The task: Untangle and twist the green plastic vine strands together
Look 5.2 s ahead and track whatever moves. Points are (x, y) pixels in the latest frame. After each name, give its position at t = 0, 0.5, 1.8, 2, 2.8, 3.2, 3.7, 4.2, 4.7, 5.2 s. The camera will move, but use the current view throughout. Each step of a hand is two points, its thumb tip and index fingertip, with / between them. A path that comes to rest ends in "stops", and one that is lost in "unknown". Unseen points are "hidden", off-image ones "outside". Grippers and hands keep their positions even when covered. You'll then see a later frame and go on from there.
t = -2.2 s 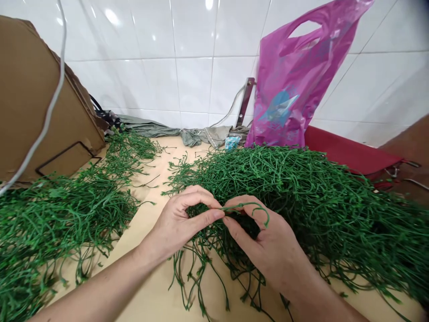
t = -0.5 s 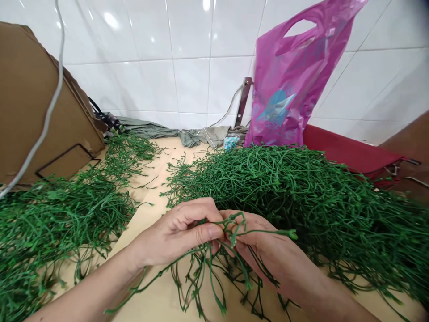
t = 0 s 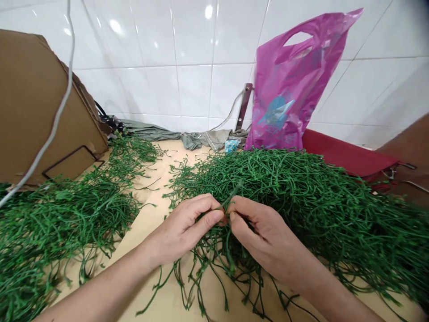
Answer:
green plastic vine sprig: (226, 217) (224, 224) (222, 208) (222, 208) (221, 239) (212, 248) (206, 203) (219, 214) (229, 220) (229, 214)
left hand: (220, 210)/(215, 229) (228, 230)/(224, 251) (219, 211)/(216, 218) (218, 210)/(217, 216) (224, 230)/(198, 255) (220, 221)/(192, 253) (208, 191)/(204, 210) (215, 200)/(221, 213) (235, 228)/(225, 221) (226, 213)/(221, 226)
right hand: (231, 214)/(243, 232) (231, 231)/(238, 257) (231, 211)/(222, 207) (231, 216)/(219, 214) (213, 260)/(236, 295) (239, 253)/(248, 285) (250, 197)/(246, 180) (233, 214)/(225, 218) (240, 223)/(235, 219) (247, 218)/(236, 224)

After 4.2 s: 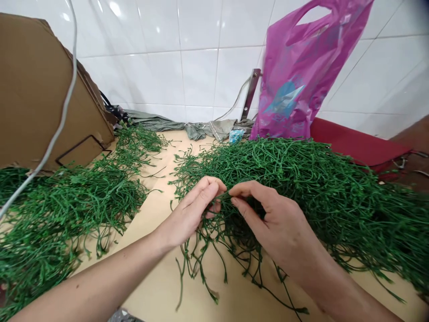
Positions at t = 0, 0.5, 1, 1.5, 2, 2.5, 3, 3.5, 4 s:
green plastic vine sprig: (224, 196) (234, 202) (233, 196) (230, 200) (234, 204) (204, 217) (198, 198) (226, 207) hidden
left hand: (220, 183)/(225, 195) (239, 208)/(230, 203) (230, 195)/(226, 207) (228, 188)/(231, 200) (240, 207)/(237, 204) (212, 170)/(214, 180) (220, 180)/(219, 181) (238, 208)/(233, 210) (214, 181)/(212, 168)
right hand: (237, 196)/(229, 200) (244, 205)/(239, 201) (251, 200)/(240, 206) (246, 205)/(238, 214) (236, 215)/(226, 224) (238, 224)/(244, 255) (253, 196)/(240, 201) (237, 208)/(239, 240) (261, 200)/(254, 186)

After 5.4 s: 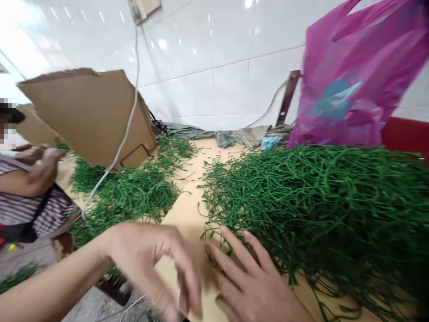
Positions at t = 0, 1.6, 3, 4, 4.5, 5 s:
tangled bunch of green vines: hidden (230, 99) (415, 54) hidden hidden hidden
green plastic vine sprig: hidden hidden hidden (327, 102) (354, 63) (403, 40)
left hand: outside (220, 67)/(227, 61) unknown
right hand: (208, 285)/(205, 262) (258, 241)/(238, 228) (374, 54)/(415, 25) (333, 78)/(308, 88) outside/(382, 55) unknown

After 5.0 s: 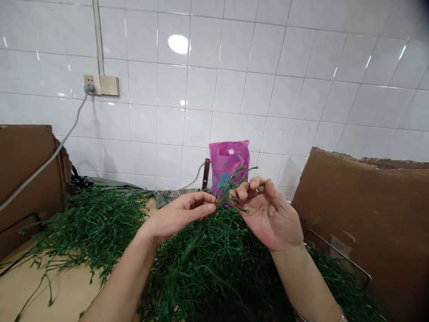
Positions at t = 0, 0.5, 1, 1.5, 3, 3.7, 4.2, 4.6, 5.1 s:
green plastic vine sprig: (229, 190) (207, 183) (212, 198) (217, 192) (217, 197) (215, 201) (221, 204) (216, 191) (215, 198)
left hand: (220, 207)/(220, 211) (202, 191)/(194, 183) (207, 202)/(206, 197) (219, 197)/(216, 206) (209, 206)/(208, 213) (210, 198)/(212, 200) (214, 205)/(215, 207) (205, 189)/(202, 194) (212, 199)/(208, 205)
right hand: (264, 178)/(253, 189) (256, 177)/(249, 170) (220, 195)/(215, 189) (226, 196)/(221, 196) (230, 193)/(225, 192) (224, 197)/(218, 194) (220, 204)/(218, 203) (241, 191)/(239, 189) (214, 201)/(215, 195)

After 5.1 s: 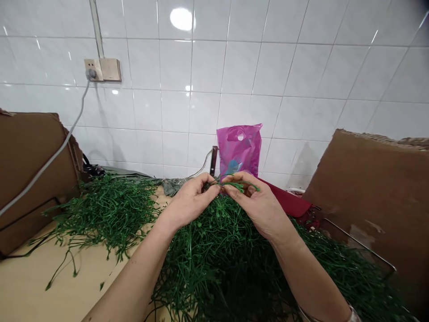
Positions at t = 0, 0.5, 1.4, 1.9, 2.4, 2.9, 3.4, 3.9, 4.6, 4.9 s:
green plastic vine sprig: (225, 184) (223, 186) (221, 204) hidden hidden hidden hidden hidden hidden hidden
left hand: (221, 185)/(216, 192) (217, 187)/(212, 193) (219, 207)/(211, 202) (225, 202)/(218, 192) (219, 195)/(208, 202) (216, 205)/(204, 210) (201, 253)/(188, 268) (204, 269)/(194, 282) (204, 271)/(191, 292) (196, 258)/(188, 280)
right hand: (223, 187)/(224, 182) (224, 186)/(224, 184) (239, 189)/(230, 190) (230, 187)/(228, 189) (242, 179)/(236, 182) (231, 204)/(227, 209) (246, 207)/(241, 209) (221, 257)/(213, 242) (238, 241)/(231, 244) (255, 229)/(248, 228)

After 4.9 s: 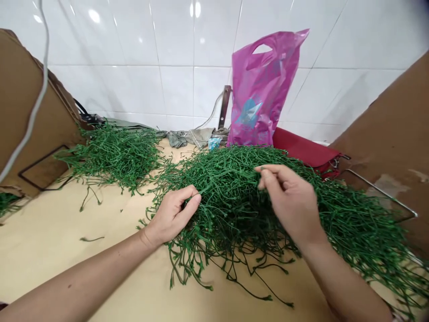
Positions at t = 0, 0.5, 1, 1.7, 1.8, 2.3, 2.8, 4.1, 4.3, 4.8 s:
left hand: (197, 196)/(189, 211) (200, 195)/(196, 209) (204, 206)/(199, 216) (208, 204)/(202, 215) (208, 203)/(208, 200) (209, 203)/(209, 211) (202, 196)/(198, 208) (198, 188)/(205, 190) (201, 191)/(208, 191) (209, 201)/(215, 195)
right hand: (264, 172)/(256, 172) (242, 183)/(234, 181) (233, 194)/(226, 179) (234, 189)/(230, 195) (230, 191)/(226, 195) (223, 198)/(222, 200) (274, 172)/(271, 167) (253, 174)/(252, 169) (254, 175)/(250, 174) (224, 199)/(211, 195)

